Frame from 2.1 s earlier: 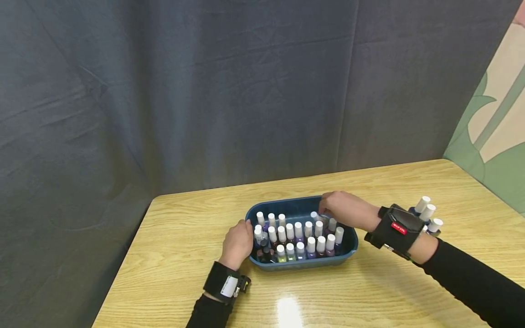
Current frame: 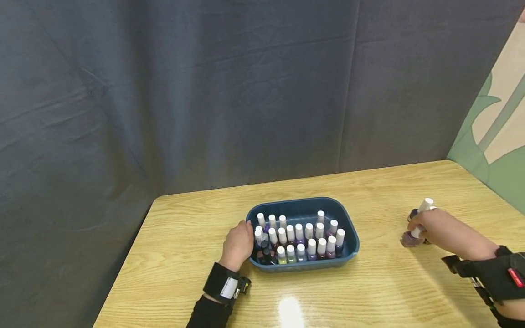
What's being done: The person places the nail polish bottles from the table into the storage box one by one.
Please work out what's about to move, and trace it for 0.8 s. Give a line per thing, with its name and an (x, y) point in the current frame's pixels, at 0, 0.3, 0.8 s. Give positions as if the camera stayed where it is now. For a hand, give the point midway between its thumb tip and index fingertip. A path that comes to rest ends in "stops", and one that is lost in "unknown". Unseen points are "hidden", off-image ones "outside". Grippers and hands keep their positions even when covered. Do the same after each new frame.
purple nail polish bottle: (411, 238) (400, 223) (346, 196)
right hand: (421, 234) (410, 223) (356, 203)

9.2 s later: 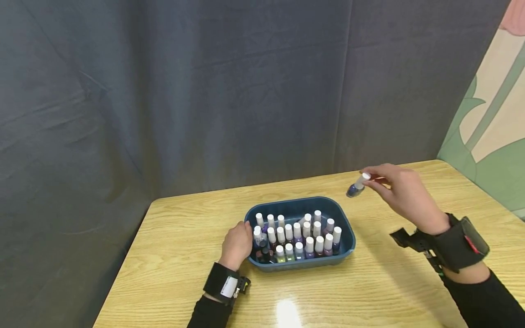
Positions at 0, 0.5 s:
dark blue nail polish bottle: (358, 186) (332, 201)
right hand: (371, 183) (341, 196)

